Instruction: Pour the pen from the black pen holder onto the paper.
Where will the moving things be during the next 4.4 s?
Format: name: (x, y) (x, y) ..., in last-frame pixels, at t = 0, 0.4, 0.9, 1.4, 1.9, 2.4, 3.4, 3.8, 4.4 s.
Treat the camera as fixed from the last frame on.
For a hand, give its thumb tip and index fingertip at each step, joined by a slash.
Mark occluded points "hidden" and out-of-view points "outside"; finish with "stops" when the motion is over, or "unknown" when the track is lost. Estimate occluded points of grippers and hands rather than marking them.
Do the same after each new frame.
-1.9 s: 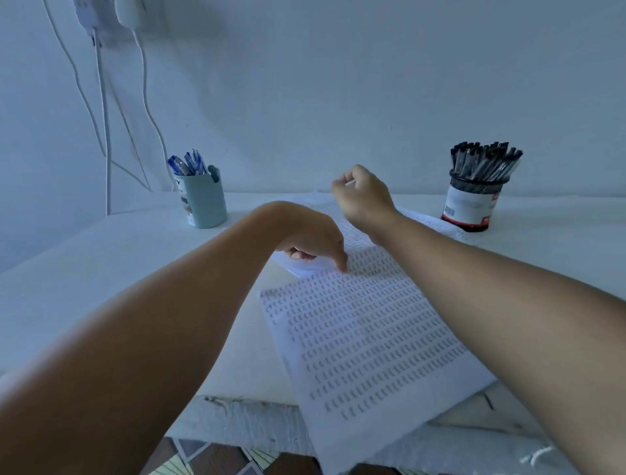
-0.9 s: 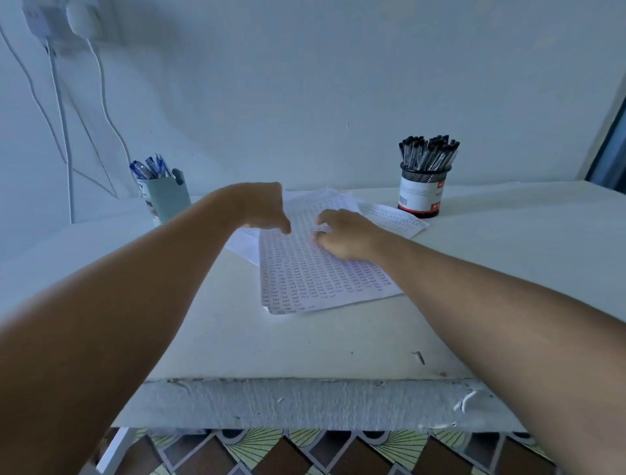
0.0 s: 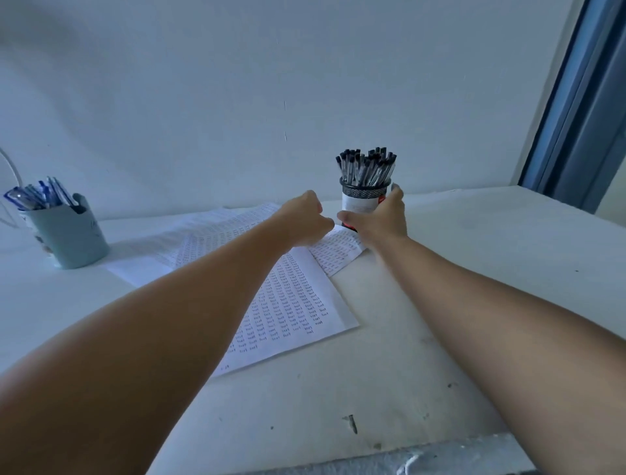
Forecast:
black mesh pen holder: (363, 203) (351, 198) (260, 203) (209, 228) (148, 248) (145, 239) (205, 206) (149, 220) (218, 230)
bunch of black pens: (366, 168) (350, 159) (239, 173) (168, 228) (114, 275) (117, 266) (96, 304) (99, 314) (89, 325)
left hand: (327, 222)/(319, 212) (298, 191)/(299, 199) (243, 234)/(250, 231) (128, 186)/(158, 216) (105, 237)/(122, 232) (138, 292)/(124, 252) (152, 292)/(129, 242) (147, 287)/(120, 242) (186, 265)/(186, 250)
right hand: (339, 214)/(388, 188) (340, 209)/(371, 185) (249, 227)/(280, 180) (227, 255)/(215, 206) (192, 257)/(141, 221) (202, 249)/(148, 214) (227, 234)/(230, 183) (136, 228)/(187, 204) (201, 244)/(255, 199)

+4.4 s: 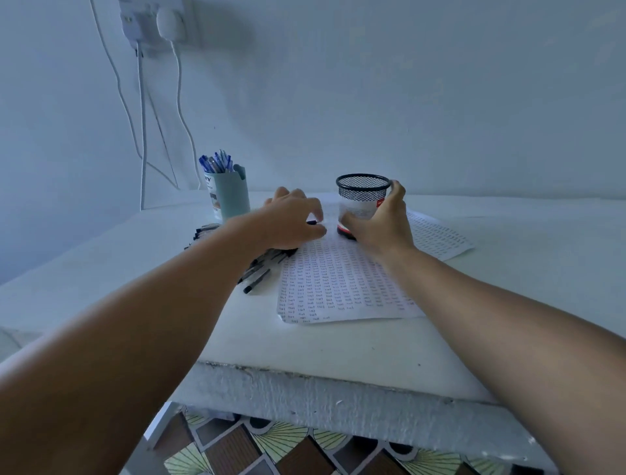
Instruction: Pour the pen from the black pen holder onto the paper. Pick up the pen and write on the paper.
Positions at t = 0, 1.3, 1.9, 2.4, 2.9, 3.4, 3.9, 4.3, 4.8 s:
black mesh pen holder: (361, 204) (461, 211) stops
bunch of black pens: (259, 262) (226, 243) stops
clear pen with black grip: hidden hidden hidden hidden hidden (363, 221) (438, 202) (422, 196) (413, 197)
left hand: (326, 231)/(322, 219) (358, 244)/(344, 222) (300, 232)/(310, 230) (325, 247)/(308, 227) (317, 238)/(299, 237) (341, 211)/(344, 212) (362, 237)/(358, 222) (369, 247)/(350, 238) (369, 237)/(348, 231)
right hand: (340, 215)/(386, 182) (378, 211)/(392, 181) (360, 245)/(380, 234) (361, 244)/(399, 212) (327, 251)/(340, 224) (348, 220)/(342, 197) (426, 190)/(407, 209) (415, 168)/(401, 195) (440, 166)/(405, 195)

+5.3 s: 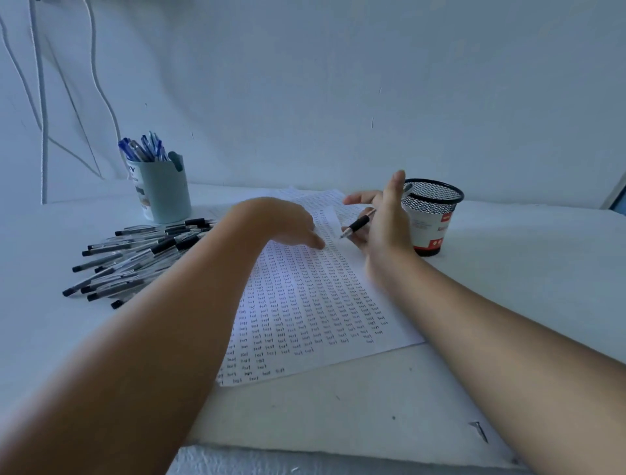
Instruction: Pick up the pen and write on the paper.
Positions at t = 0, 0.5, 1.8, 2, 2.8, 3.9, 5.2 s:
bunch of black pens: (140, 260) (140, 260) (155, 287) (157, 288) (81, 256) (129, 262) (129, 262)
clear pen with black grip: (374, 213) (380, 205) (272, 247) (273, 249) (295, 245) (379, 210) (374, 212)
left hand: (326, 240)/(312, 223) (330, 244)/(315, 224) (246, 267)/(253, 223) (241, 260)/(245, 221) (228, 243)/(230, 211) (342, 252)/(334, 228) (322, 240)/(326, 220)
right hand: (396, 175)/(346, 204) (347, 207)/(351, 216) (251, 250)/(270, 229) (249, 247)/(273, 231) (278, 246)/(289, 227) (339, 227)/(350, 225) (340, 222)/(345, 227)

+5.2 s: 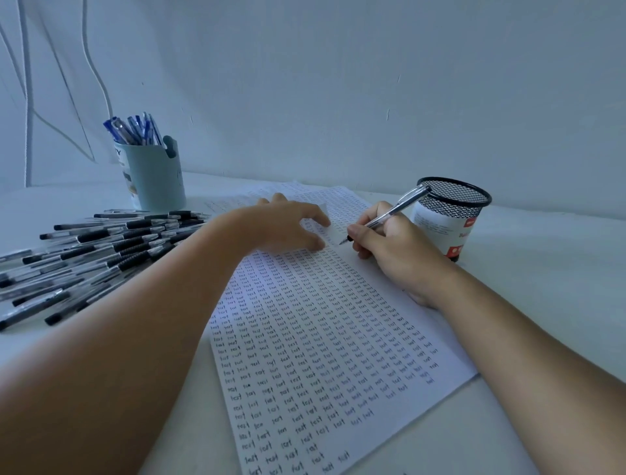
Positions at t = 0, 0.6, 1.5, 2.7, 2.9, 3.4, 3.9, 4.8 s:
clear pen with black grip: (387, 214) (386, 220) (385, 220) (387, 215) (383, 217) (382, 217) (382, 217) (413, 206)
right hand: (348, 224)/(353, 230) (346, 226)/(351, 234) (345, 227)/(349, 234) (348, 223)/(353, 230) (346, 226)/(350, 233) (346, 227)/(351, 234) (347, 225)/(352, 232) (374, 205)/(366, 218)

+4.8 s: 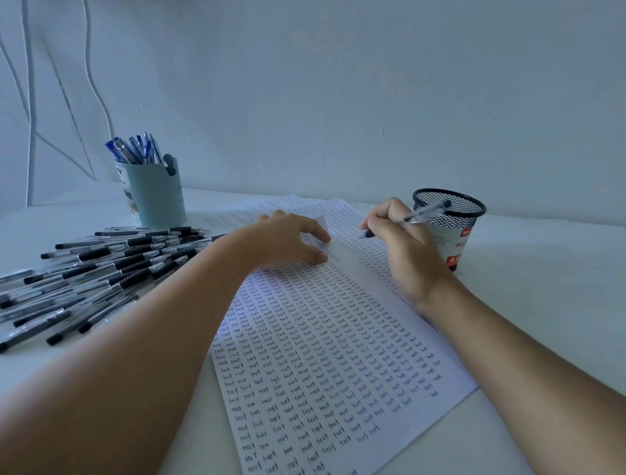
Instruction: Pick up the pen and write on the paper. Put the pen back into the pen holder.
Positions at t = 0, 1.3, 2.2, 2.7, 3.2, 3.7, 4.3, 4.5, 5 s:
clear pen with black grip: (409, 218) (403, 229) (424, 267) (441, 298) stops
clear pen with black grip: hidden hidden hidden (174, 335) (199, 308) (289, 209) (389, 213) (389, 218) (375, 217)
left hand: (331, 256)/(335, 236) (331, 257)/(335, 236) (335, 253)/(330, 230) (227, 271)/(196, 270) (225, 264)/(193, 282) (281, 204)/(277, 226) (324, 245)/(317, 240) (332, 245)/(315, 214) (307, 230)/(299, 216)
right hand: (371, 218)/(364, 230) (395, 231)/(405, 239) (372, 238)/(381, 234) (238, 257)/(251, 256) (253, 256)/(257, 243) (292, 210)/(287, 201) (408, 160)/(391, 195) (432, 158)/(391, 188) (408, 186)/(350, 208)

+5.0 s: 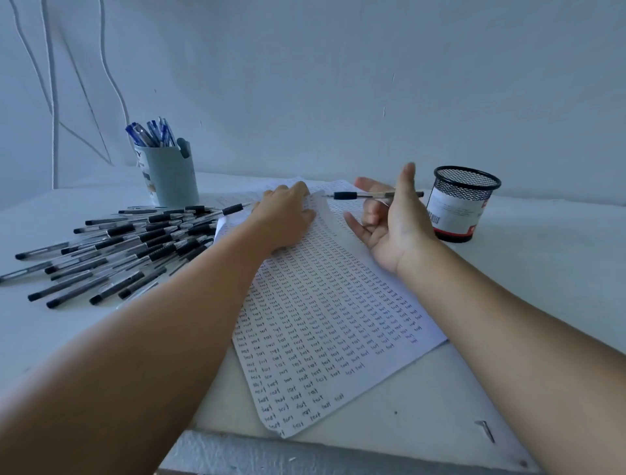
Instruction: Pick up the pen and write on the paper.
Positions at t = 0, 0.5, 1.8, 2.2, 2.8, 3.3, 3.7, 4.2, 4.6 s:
clear pen with black grip: (375, 195) (366, 213) (391, 208) (380, 207) stops
left hand: (312, 208)/(304, 196) (313, 214)/(303, 195) (330, 239)/(330, 217) (329, 238)/(333, 220) (326, 253)/(322, 233) (326, 245)/(328, 230) (330, 241)/(328, 228) stops
right hand: (406, 165)/(351, 186) (344, 210)/(333, 215) (349, 222)/(354, 226) (344, 217)/(349, 228) (344, 220)/(350, 233) (348, 218)/(351, 231) (344, 221)/(350, 237) stops

